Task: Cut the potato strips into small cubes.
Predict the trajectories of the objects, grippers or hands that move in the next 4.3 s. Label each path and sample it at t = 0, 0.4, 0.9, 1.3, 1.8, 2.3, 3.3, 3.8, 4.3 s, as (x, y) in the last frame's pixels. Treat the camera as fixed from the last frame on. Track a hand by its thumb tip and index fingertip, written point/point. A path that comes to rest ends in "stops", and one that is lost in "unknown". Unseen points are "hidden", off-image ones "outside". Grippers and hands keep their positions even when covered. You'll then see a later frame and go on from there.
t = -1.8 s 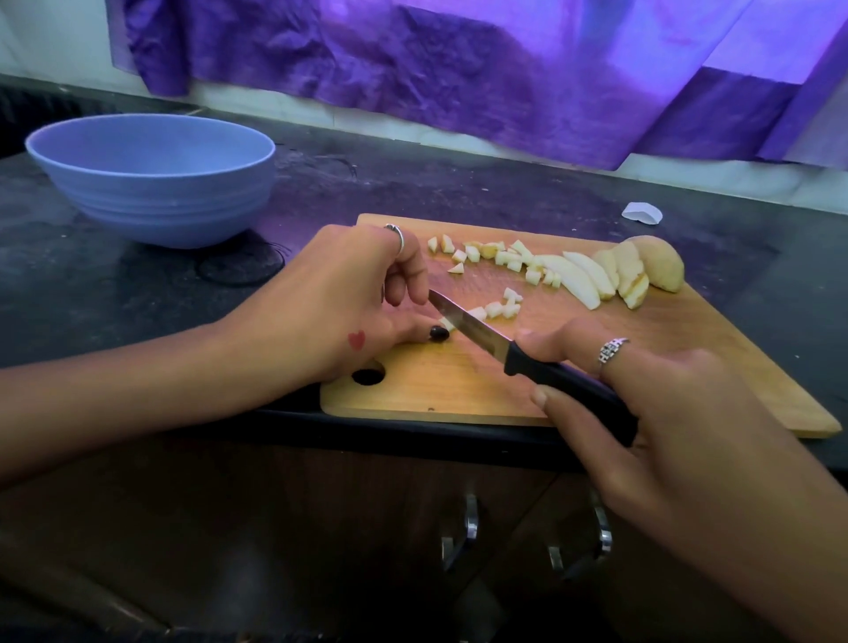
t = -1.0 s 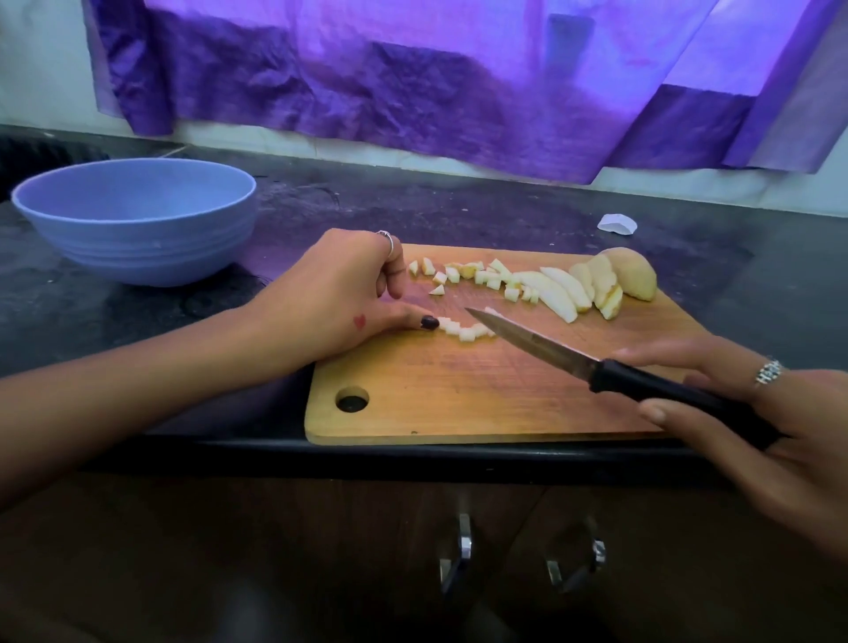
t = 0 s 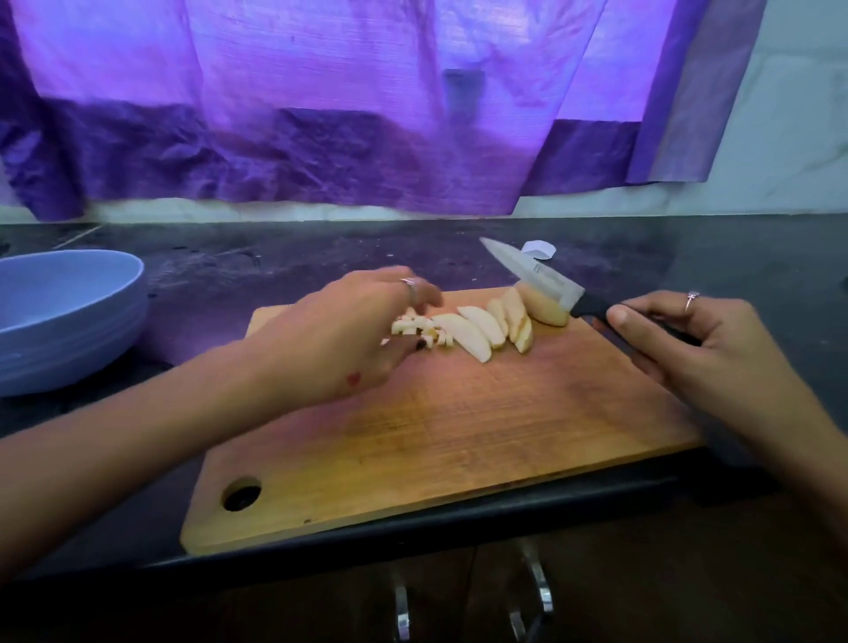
black-handled paring knife: (580, 302) (600, 296) (589, 310) (620, 289) (555, 296) (395, 389) (373, 391) (471, 476) (380, 411)
long pale potato slice: (466, 337) (474, 345) (474, 344) (437, 366) (371, 405) (357, 402) stops
left hand: (423, 334)/(449, 299) (443, 336)/(498, 339) (453, 331)/(490, 325) (428, 291)/(446, 294) (359, 421)/(361, 397) (348, 420)/(361, 405) (359, 407)/(339, 420) (357, 408)/(335, 423) (341, 421)/(354, 407)
right hand: (609, 316)/(591, 325) (629, 310)/(608, 323) (620, 322)/(606, 339) (644, 306)/(635, 312) (570, 338)/(554, 285) (402, 387)/(380, 368) (362, 385)/(340, 355) (468, 511)/(433, 479) (402, 425)/(354, 377)

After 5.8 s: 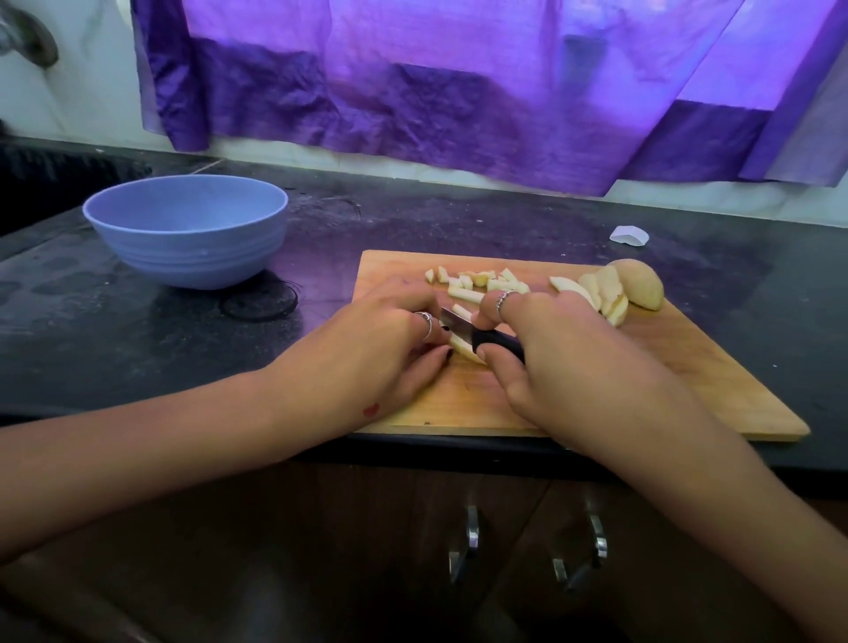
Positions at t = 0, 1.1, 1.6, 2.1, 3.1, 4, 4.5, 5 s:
black-handled paring knife: (478, 337) (516, 348) (600, 359) (505, 345) (485, 340) (491, 360) (476, 354) (501, 352)
long pale potato slice: (462, 345) (459, 339) (459, 332) (445, 329) stops
thick potato strip: hidden (483, 315) (533, 299) (522, 312) stops
left hand: (453, 344)/(439, 355) (449, 340)/(456, 338) (452, 332)/(455, 328) (450, 345)/(454, 323) (431, 346)/(427, 351) (439, 340)/(426, 352) (429, 338)/(427, 346) (440, 336)/(439, 338)
right hand: (473, 339)/(466, 320) (510, 340)/(490, 303) (605, 371)/(588, 341) (497, 384)/(509, 385) (483, 360)/(473, 340) (488, 379)/(477, 357) (473, 365)/(466, 358) (511, 377)/(490, 341)

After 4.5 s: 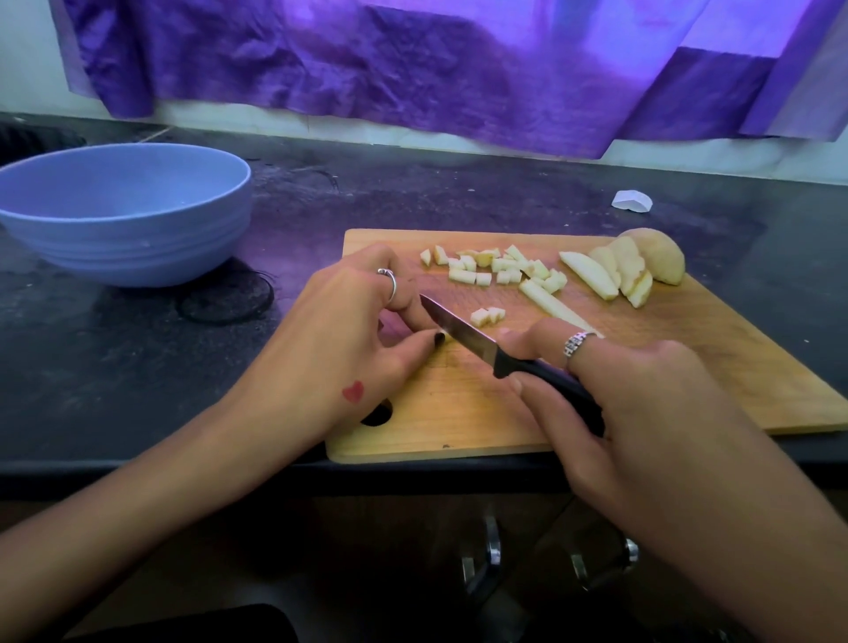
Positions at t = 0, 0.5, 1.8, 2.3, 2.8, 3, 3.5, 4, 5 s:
black-handled paring knife: (501, 359) (533, 356) (710, 274) (713, 278) (711, 277) (709, 277) (586, 330) (546, 355) (522, 356)
thick potato strip: (553, 305) (553, 305) (581, 321) (592, 316) (604, 309) (575, 313) (480, 324) (458, 331) (454, 330)
left hand: (434, 335)/(434, 345) (447, 333)/(447, 335) (537, 309)/(571, 308) (539, 296)/(567, 305) (547, 289)/(574, 290) (533, 291)/(569, 288) (496, 321)/(459, 314) (425, 337)/(422, 341) (433, 334)/(419, 352)
right hand: (499, 373)/(486, 363) (549, 389)/(516, 341) (742, 300)/(724, 277) (745, 298)/(726, 276) (741, 297)/(722, 275) (737, 296)/(724, 275) (609, 355)/(587, 332) (569, 396)/(541, 337) (537, 397)/(512, 349)

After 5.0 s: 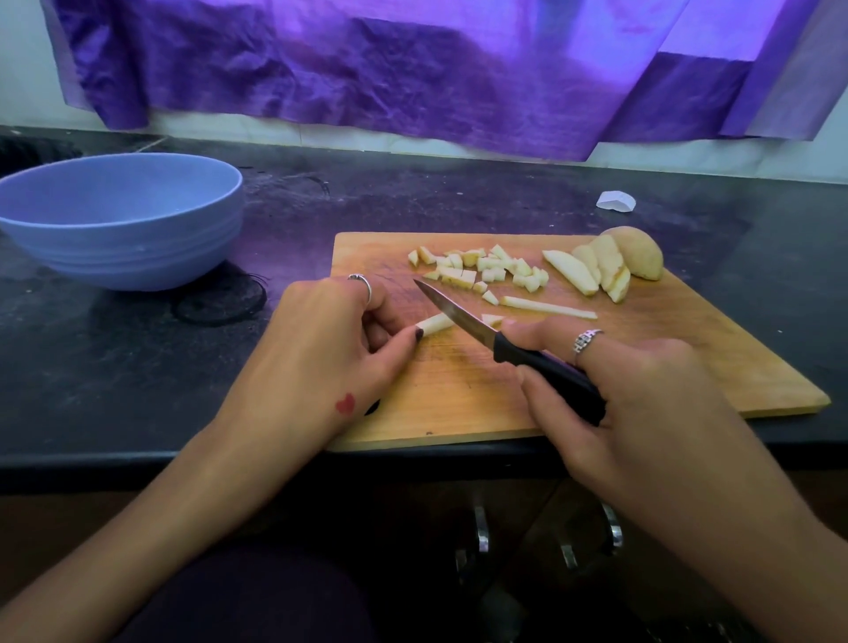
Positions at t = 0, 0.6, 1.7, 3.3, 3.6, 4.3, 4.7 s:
black-handled paring knife: (500, 346) (505, 341) (466, 352) (438, 362) (485, 360) (563, 320) (692, 292)
thick potato strip: (435, 323) (434, 325) (421, 328) (408, 337) (414, 341) hidden hidden
left hand: (418, 329)/(404, 346) (424, 333)/(406, 350) (421, 330)/(406, 351) (404, 346)/(395, 367) (411, 340)/(402, 359) (439, 252)/(426, 256) (524, 292)/(535, 274)
right hand: (513, 384)/(491, 340) (520, 384)/(499, 341) (465, 370)/(458, 326) (453, 408)/(445, 415) (503, 377)/(475, 357) (596, 333)/(570, 311) (755, 307)/(707, 323)

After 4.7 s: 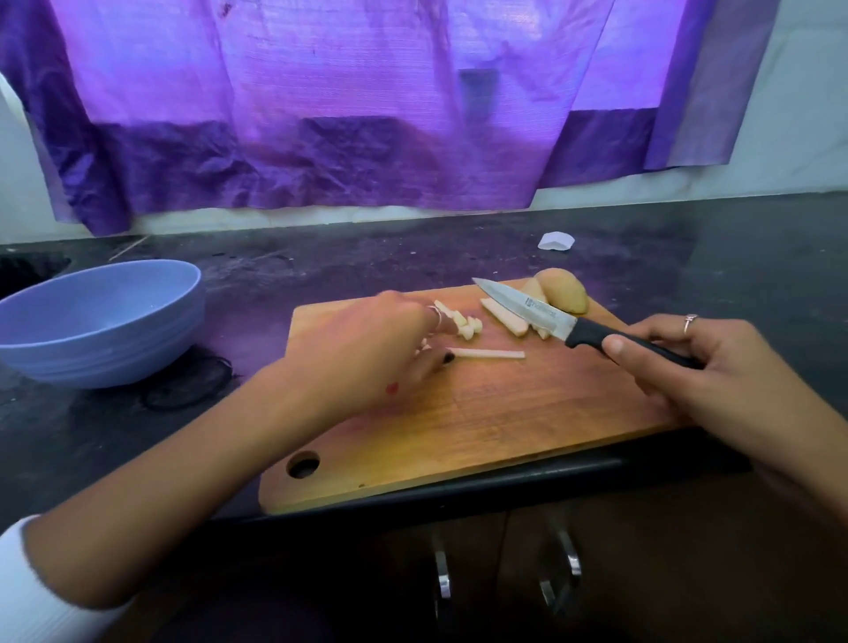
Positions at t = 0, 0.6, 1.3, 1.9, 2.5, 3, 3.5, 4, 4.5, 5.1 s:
black-handled paring knife: (575, 331) (598, 375) (563, 377) (546, 384) (535, 384) (540, 375) (533, 390) (518, 388) (534, 384) (526, 393)
thin potato strip: (485, 354) (501, 369) (499, 366) (490, 367) (485, 372) (480, 375) (478, 375) (469, 380) stops
left hand: (452, 344)/(465, 325) (477, 372)/(495, 350) (480, 379)/(493, 370) (479, 380)/(490, 375) (478, 380)/(486, 377) (482, 381)/(487, 336) (483, 382)/(481, 337) (462, 386)/(474, 367) (466, 385)/(457, 394) (466, 387)/(461, 402)
right hand: (616, 341)/(597, 355) (631, 400)/(617, 384) (586, 390)/(574, 379) (566, 409)/(552, 376) (557, 410)/(541, 375) (560, 402)/(543, 367) (556, 411)/(542, 391) (533, 405)/(521, 386) (550, 404)/(539, 380) (538, 419)/(533, 404)

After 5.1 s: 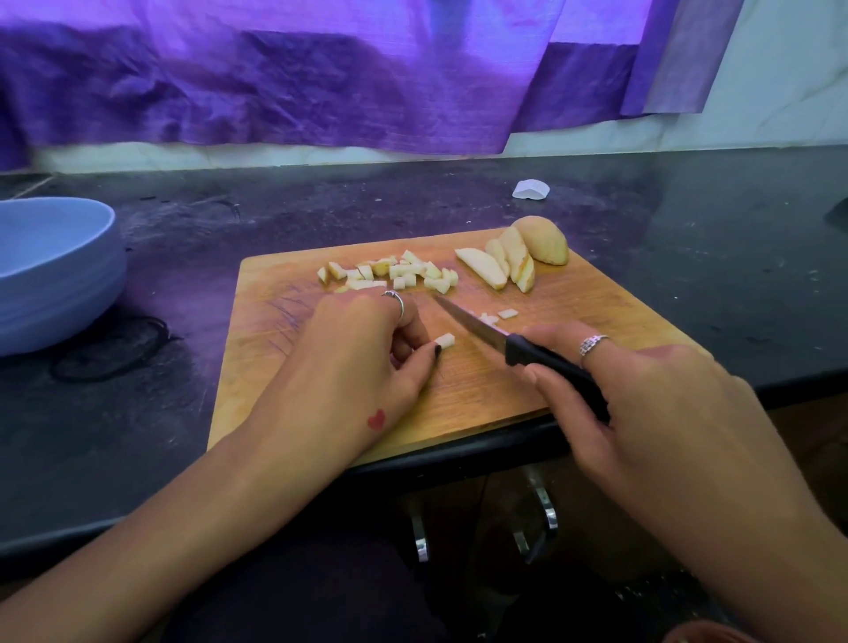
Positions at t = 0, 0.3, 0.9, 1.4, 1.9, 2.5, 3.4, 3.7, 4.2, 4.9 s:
black-handled paring knife: (511, 349) (489, 356) (491, 358) (476, 369) (500, 378) (476, 347) (496, 299) (539, 357) (633, 217) (624, 226)
pale potato wedge slice: (482, 266) (482, 266) (482, 266) (482, 266) (482, 266) (482, 266) (482, 266) (482, 266) (482, 266) (482, 247)
left hand: (443, 344)/(438, 361) (437, 346)/(438, 368) (432, 351)/(432, 368) (431, 348)/(437, 364) (429, 343)/(430, 357) (344, 278)/(340, 282) (224, 337)/(232, 327) (292, 374)/(291, 374) (464, 287)/(448, 244) (511, 275)/(496, 215)
right hand: (526, 378)/(518, 361) (503, 386)/(482, 348) (507, 403)/(482, 359) (488, 402)/(461, 358) (522, 420)/(489, 365) (476, 345)/(485, 345) (526, 298)/(514, 281) (574, 367)/(530, 330) (659, 245)/(641, 214) (655, 256)/(642, 231)

